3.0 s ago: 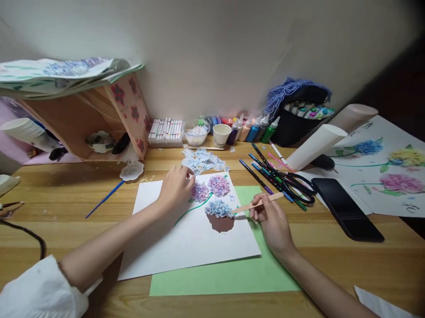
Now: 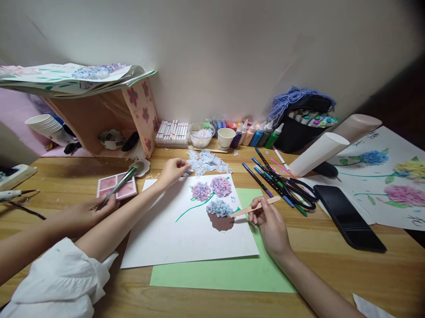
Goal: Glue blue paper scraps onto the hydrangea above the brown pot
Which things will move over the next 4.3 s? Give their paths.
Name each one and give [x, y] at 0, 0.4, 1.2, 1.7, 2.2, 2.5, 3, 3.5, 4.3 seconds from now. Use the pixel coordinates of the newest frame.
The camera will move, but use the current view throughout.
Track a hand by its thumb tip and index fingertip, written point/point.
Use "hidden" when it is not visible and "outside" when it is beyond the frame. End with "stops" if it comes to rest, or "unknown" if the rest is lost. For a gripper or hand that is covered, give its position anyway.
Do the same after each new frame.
wooden craft stick: [256, 207] [255, 206] [257, 207] [245, 218] [249, 219] [252, 223] [246, 221] [245, 224] [249, 198]
blue paper scrap: [188, 165] [190, 166] [216, 210] [217, 213] [217, 214] [218, 215] [218, 215] [217, 215] hidden
left hand: [190, 165]/[188, 169] [190, 167]/[189, 169] [216, 211]/[216, 215] [216, 211]/[218, 213] [214, 211]/[212, 213] [213, 215]/[213, 217] [213, 212]/[211, 215] [214, 210]/[212, 213] [184, 210]/[185, 215]
right hand: [262, 198]/[253, 208] [262, 198]/[253, 207] [261, 200]/[254, 208] [243, 219]/[235, 222] [245, 218]/[238, 221] [246, 223]/[239, 225] [242, 221]/[235, 222] [240, 224]/[231, 223] [246, 192]/[239, 201]

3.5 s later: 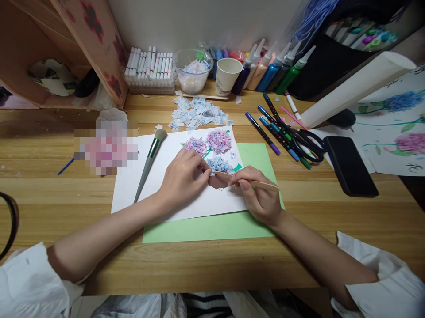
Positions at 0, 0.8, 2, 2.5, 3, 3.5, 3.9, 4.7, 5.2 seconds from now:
wooden craft stick: [247, 181] [258, 150] [44, 142] [12, 71] [255, 120] [270, 146] [260, 162] [239, 181] [234, 183]
pink makeup palette: [107, 150] [107, 150] [52, 146] [48, 145] stops
green makeup brush: [150, 163] [150, 163] [71, 182] [66, 160] stops
blue paper scrap: hidden hidden hidden hidden hidden [179, 137] [200, 160] [203, 169] [204, 170]
left hand: [208, 169]/[206, 172] [171, 171]/[172, 177] [53, 156]/[26, 148] [55, 178]/[66, 174] [163, 124]/[163, 127] [179, 132]/[176, 140] [198, 162]/[197, 164] [201, 168]/[200, 165] [204, 166]/[200, 163]
right hand: [241, 182]/[231, 181] [255, 142]/[242, 155] [55, 159]/[75, 167] [42, 114]/[51, 116] [274, 119]/[263, 124] [276, 140]/[265, 145] [262, 154]/[250, 164] [243, 176]/[233, 192] [234, 180]/[226, 192]

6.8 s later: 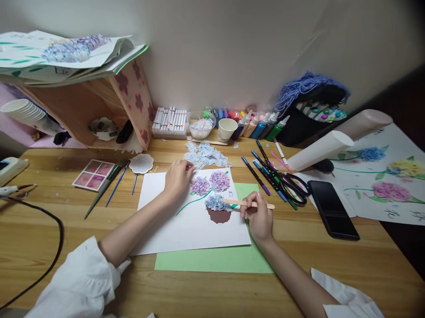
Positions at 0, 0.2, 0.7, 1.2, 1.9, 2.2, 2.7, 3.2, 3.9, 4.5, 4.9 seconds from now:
wooden craft stick: [248, 204] [251, 206] [253, 206] [237, 224] [234, 225] [227, 209] [260, 209] [272, 216] [252, 191] [243, 196] [236, 228]
blue paper scrap: hidden hidden hidden hidden hidden hidden hidden hidden [217, 196] [206, 218] [208, 216]
left hand: [194, 169]/[193, 170] [195, 169]/[194, 171] [194, 180]/[194, 183] [208, 208]/[207, 212] [208, 204]/[208, 206] [204, 202]/[205, 204] [191, 186]/[192, 182] [182, 185]/[179, 174] [219, 195]/[219, 196] [202, 216]/[202, 219] [204, 211]/[203, 214]
right hand: [259, 193]/[249, 207] [261, 194]/[251, 208] [265, 196]/[254, 209] [244, 219]/[236, 234] [233, 222]/[229, 233] [220, 205]/[223, 219] [264, 202]/[255, 214] [271, 222]/[261, 226] [234, 198]/[245, 201] [257, 200]/[237, 201] [237, 222]/[232, 239]

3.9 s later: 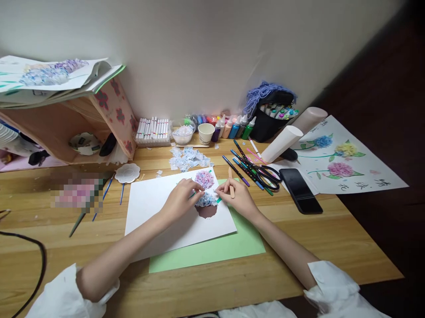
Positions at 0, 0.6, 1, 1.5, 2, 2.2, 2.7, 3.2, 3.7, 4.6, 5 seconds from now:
wooden craft stick: [231, 184] [223, 188] [220, 217] [217, 218] [209, 199] [229, 197] [221, 208] [216, 199] [222, 199] [219, 201] [219, 204]
blue paper scrap: [202, 193] [194, 215] [196, 213] [195, 208] [196, 209] [196, 209] [197, 210] [201, 204] [197, 209] [203, 206] [202, 209]
left hand: [204, 192]/[204, 193] [190, 214]/[190, 217] [192, 209]/[192, 212] [193, 206]/[192, 209] [189, 203]/[192, 206] [191, 204]/[192, 210] [194, 210]/[193, 212] [199, 202]/[199, 205] [193, 210]/[192, 209] [200, 207]/[198, 208] [199, 210]/[200, 214]
right hand: [217, 192]/[227, 193] [233, 190]/[218, 194] [219, 212]/[218, 228] [212, 213]/[214, 227] [198, 191]/[208, 212] [223, 183]/[225, 205] [217, 197]/[220, 218] [206, 204]/[207, 204] [210, 204]/[215, 204] [207, 208]/[215, 208] [207, 210]/[215, 211]

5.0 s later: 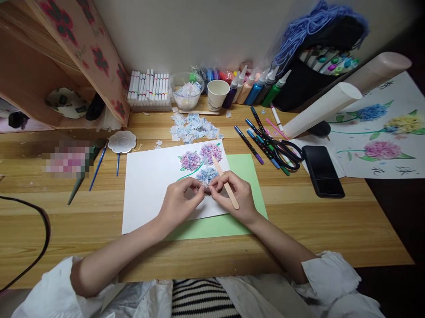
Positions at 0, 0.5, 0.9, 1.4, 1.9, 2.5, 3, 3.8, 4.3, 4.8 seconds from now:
wooden craft stick: [226, 183] [219, 183] [229, 187] [219, 183] [215, 186] [215, 181] [216, 174] [232, 190] stops
blue paper scrap: [206, 187] [201, 188] [195, 182] [195, 181] [198, 180] hidden hidden hidden hidden hidden
left hand: [202, 188]/[203, 192] [198, 189]/[198, 189] [191, 181]/[191, 184] [191, 178]/[191, 183] [195, 178]/[193, 183] [192, 177]/[191, 182] [186, 183]/[186, 185] [189, 186]/[186, 187] [193, 183]/[191, 186] [194, 185]/[191, 188]
right hand: [212, 189]/[220, 191] [205, 191]/[214, 191] [232, 176]/[214, 186] [213, 171]/[210, 189] [211, 174]/[208, 194] [207, 169]/[209, 190] [201, 159]/[206, 181] [231, 176]/[221, 196] [233, 177]/[222, 196] [233, 179]/[222, 198]

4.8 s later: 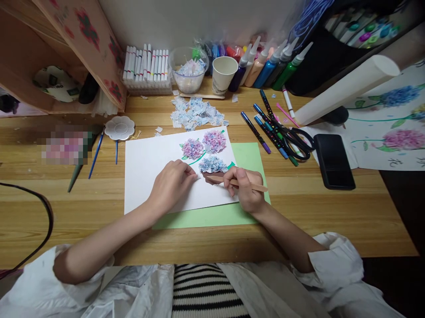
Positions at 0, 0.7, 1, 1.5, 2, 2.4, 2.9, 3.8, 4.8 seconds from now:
wooden craft stick: [238, 183] [227, 182] [225, 179] [244, 172] [257, 175] [244, 184] [238, 180] [239, 185] [233, 161]
left hand: [196, 174]/[192, 177] [199, 169]/[195, 171] [195, 168]/[191, 171] [198, 151]/[197, 151] [203, 147]/[202, 148] [205, 177]/[201, 179] [207, 175]/[204, 176] [205, 170]/[202, 173] [191, 159]/[187, 163]
right hand: [238, 168]/[225, 188] [222, 174]/[215, 188] [219, 167]/[216, 186] [237, 155]/[229, 179] [265, 159]/[245, 181] [243, 169]/[233, 189] [234, 170]/[227, 184] [236, 177]/[227, 190] [220, 149]/[221, 172]

